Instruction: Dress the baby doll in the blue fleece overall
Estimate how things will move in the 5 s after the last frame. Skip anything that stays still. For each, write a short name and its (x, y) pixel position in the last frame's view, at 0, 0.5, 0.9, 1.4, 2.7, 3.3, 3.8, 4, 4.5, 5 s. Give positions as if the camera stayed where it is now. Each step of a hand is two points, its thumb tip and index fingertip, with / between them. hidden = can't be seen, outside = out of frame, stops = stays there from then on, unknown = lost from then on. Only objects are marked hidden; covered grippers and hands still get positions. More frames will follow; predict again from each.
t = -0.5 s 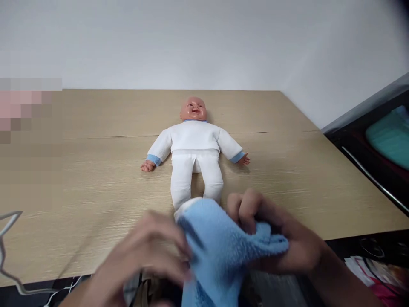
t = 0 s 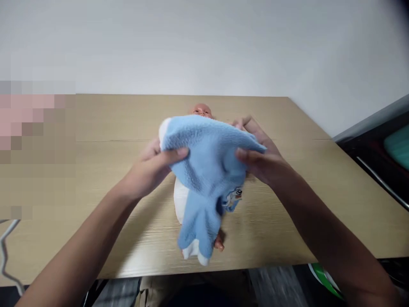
blue fleece overall with elephant bib: (206, 171) (187, 163) (180, 198) (194, 171) (191, 158) (212, 156) (222, 144) (224, 145) (207, 175) (195, 230)
left hand: (192, 151)/(194, 143) (132, 146)/(121, 136) (172, 189)/(179, 175) (189, 158)/(199, 140) (180, 141)/(174, 152) (203, 139)/(199, 154) unknown
right hand: (230, 158)/(235, 133) (234, 172)/(223, 144) (182, 182)/(152, 123) (218, 167)/(213, 148) (202, 147)/(190, 145) (213, 152)/(210, 142) (230, 133)/(212, 135) (262, 177)/(240, 175) (201, 180)/(205, 179) (203, 225)/(196, 213)

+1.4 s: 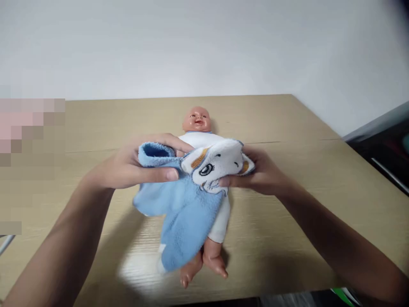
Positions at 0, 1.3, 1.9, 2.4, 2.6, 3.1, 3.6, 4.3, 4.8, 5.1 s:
blue fleece overall with elephant bib: (187, 194) (183, 181) (208, 175) (219, 160) (222, 162) (204, 197) (193, 253) (191, 254) (189, 243) (194, 238)
left hand: (180, 180)/(191, 157) (165, 166)/(164, 170) (196, 158)/(193, 171) unknown
right hand: (215, 188)/(210, 164) (195, 167)/(182, 162) (210, 170)/(206, 157) (229, 149)/(208, 148) (271, 211)/(242, 200) (195, 205)/(201, 204) (201, 249)/(195, 233) (204, 261)/(185, 224) (194, 253)/(186, 222) (203, 243)/(202, 238)

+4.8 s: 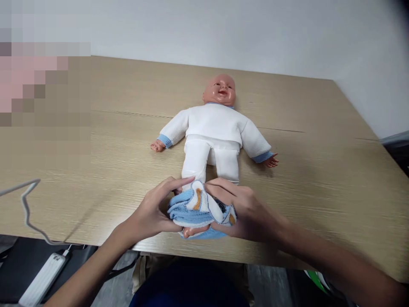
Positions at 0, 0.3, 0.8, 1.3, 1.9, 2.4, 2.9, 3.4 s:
blue fleece overall with elephant bib: (199, 210) (205, 207) (206, 198) (210, 206) (215, 196) (233, 187) (236, 191) (231, 190)
left hand: (192, 225)/(193, 179) (188, 221)/(192, 194) (177, 211)/(186, 189) (167, 192)/(173, 189) (164, 185)/(163, 182) (245, 197)/(238, 163) (230, 166)/(239, 160) (224, 188)/(234, 176)
right hand: (203, 219)/(198, 191) (212, 213)/(212, 208) (203, 214)/(202, 192) (232, 223)/(233, 208) (241, 189)/(239, 192) (234, 165)/(233, 169) (247, 188)/(251, 192) (248, 183)/(258, 194)

